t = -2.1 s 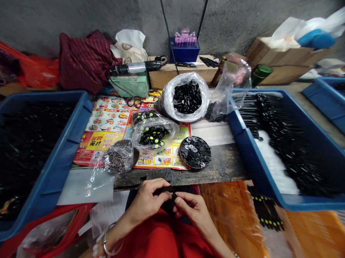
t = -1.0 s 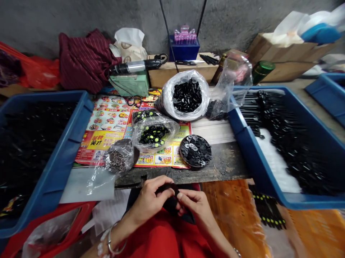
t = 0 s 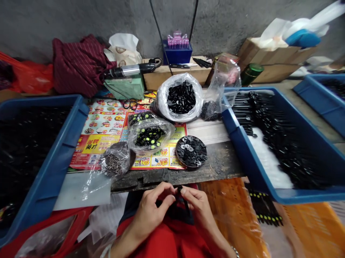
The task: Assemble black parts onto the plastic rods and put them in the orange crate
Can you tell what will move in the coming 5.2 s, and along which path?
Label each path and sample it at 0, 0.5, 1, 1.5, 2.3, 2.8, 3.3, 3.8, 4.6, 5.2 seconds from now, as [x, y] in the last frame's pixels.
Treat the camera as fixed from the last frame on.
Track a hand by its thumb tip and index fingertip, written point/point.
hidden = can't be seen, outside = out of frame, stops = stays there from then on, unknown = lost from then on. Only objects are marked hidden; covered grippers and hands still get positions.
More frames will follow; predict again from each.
black plastic rod: [181, 196] [175, 205] [175, 203] [178, 200] [188, 194] [187, 194] [188, 195] [186, 194] [182, 200] [176, 204]
small black plastic cap: hidden hidden hidden hidden hidden hidden [177, 100] [180, 183] [181, 197] [175, 201]
left hand: [174, 197]/[175, 195] [171, 198]/[172, 200] [171, 197]/[174, 200] [173, 195]/[176, 198] [173, 104]/[175, 103] [176, 106]/[176, 103] [175, 105]/[180, 99] [182, 183]/[180, 180] [177, 196]/[181, 196] [172, 204]/[178, 202]
right hand: [181, 190]/[173, 194] [175, 199]/[169, 207] [175, 196]/[173, 210] [179, 195]/[174, 207] [190, 191]/[182, 200] [188, 192]/[182, 200] [190, 192]/[183, 197] [188, 192]/[179, 195] [184, 198]/[176, 206] [178, 204]/[175, 217]

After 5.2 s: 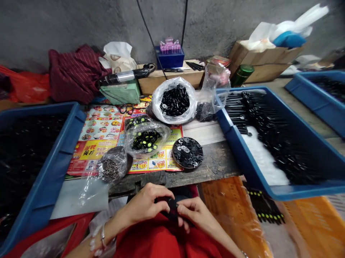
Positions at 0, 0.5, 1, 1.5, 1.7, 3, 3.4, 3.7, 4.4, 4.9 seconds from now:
black plastic rod: [174, 206] [172, 210] [167, 206] [168, 211] [168, 213] [163, 219] [165, 215] [166, 212] [165, 202] [166, 203]
small metal pin: hidden hidden hidden hidden hidden [123, 187] [160, 215] [164, 214] hidden hidden
left hand: [170, 207]/[176, 205] [171, 211]/[177, 207] [109, 174]/[113, 166] [109, 170]/[111, 168] [108, 171]/[111, 168] [124, 188]/[125, 183] [160, 217]/[160, 217] [163, 215]/[165, 218] [164, 206]/[164, 210] [163, 204]/[164, 206]
right hand: [176, 206]/[173, 220] [173, 207]/[173, 222] [168, 208]/[170, 221] [170, 213]/[169, 222] [170, 217]/[169, 227] [164, 224]/[162, 229] [166, 220]/[161, 221] [166, 218]/[159, 220] [164, 208]/[163, 219] [165, 207]/[161, 217]

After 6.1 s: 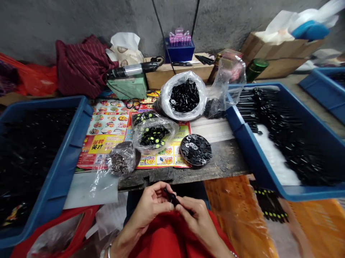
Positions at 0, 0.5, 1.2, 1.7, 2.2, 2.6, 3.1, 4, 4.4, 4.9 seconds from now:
black plastic rod: [172, 198] [173, 198] [173, 203] [172, 201] [175, 200] [174, 201] [175, 197] [150, 183] [148, 177] [158, 179]
left hand: [176, 208]/[171, 194] [177, 207]/[172, 195] [173, 199]/[174, 202] [172, 200]/[175, 200] [174, 200]/[178, 199] [175, 202]/[178, 202] [172, 196]/[176, 194] [149, 184]/[151, 176] [150, 183]/[146, 175] [158, 183]/[158, 177]
right hand: [176, 205]/[175, 215] [176, 205]/[173, 215] [176, 208]/[176, 224] [174, 206]/[171, 214] [177, 198]/[178, 213] [176, 201]/[178, 216] [177, 197]/[173, 207] [161, 153]/[156, 152] [156, 141]/[154, 142] [170, 176]/[170, 174]

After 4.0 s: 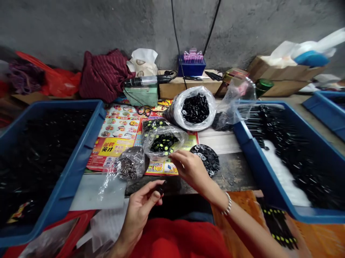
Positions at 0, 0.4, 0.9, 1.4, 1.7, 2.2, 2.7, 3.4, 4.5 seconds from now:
black plastic rod: [161, 190] [159, 183] [169, 186] [176, 190] [177, 190] [179, 191] [176, 186] [176, 188] [186, 194]
black knob with green dot: hidden hidden [181, 185] [179, 194] [179, 194] [180, 195] [170, 217] [182, 205] [186, 197]
left hand: [161, 190]/[161, 183] [161, 189]/[156, 181] [170, 190]/[168, 184] [176, 195]/[175, 190] [177, 196]/[175, 191] [179, 196]/[176, 193] [172, 195]/[172, 190] [173, 194]/[173, 189] [183, 201]/[185, 198]
right hand: [172, 160]/[167, 158] [166, 147]/[164, 149] [181, 184]/[181, 182] [179, 195]/[181, 192] [178, 195]/[181, 193] [180, 195]/[184, 194] [169, 220]/[170, 215] [180, 211]/[177, 205] [186, 200]/[188, 192]

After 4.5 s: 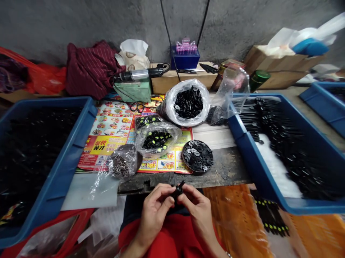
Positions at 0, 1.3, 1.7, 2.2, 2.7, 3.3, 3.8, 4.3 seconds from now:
black plastic rod: [177, 191] [178, 193] [179, 192] [180, 192] [180, 193] [182, 192] [182, 193] [182, 197]
left hand: [174, 198]/[176, 195] [175, 197]/[178, 193] [176, 198]/[178, 193] [177, 197]/[179, 193] [179, 199]/[178, 194] [180, 198]/[179, 194] [180, 199]/[179, 194] [181, 203]/[181, 199]
right hand: [178, 197]/[180, 188] [181, 191]/[182, 193] [181, 194]/[180, 195] [185, 188]/[184, 191] [184, 192]/[183, 185] [187, 188]/[183, 185] [186, 191]/[185, 198] [182, 200]/[187, 206]

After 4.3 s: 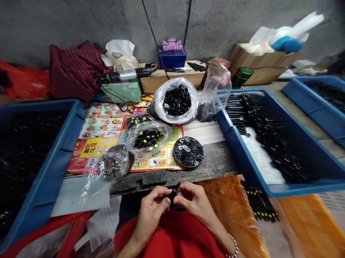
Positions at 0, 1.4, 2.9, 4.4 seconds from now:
black plastic rod: [174, 193] [179, 190] [178, 192] [181, 196]
black knob with green dot: [175, 192] [181, 187] [180, 191] [183, 192]
left hand: [172, 198]/[172, 195] [174, 199]/[174, 193] [169, 202]/[172, 201] [176, 211]/[171, 199]
right hand: [174, 195]/[179, 201] [182, 186]/[184, 190] [173, 200]/[170, 196] [181, 199]/[175, 194]

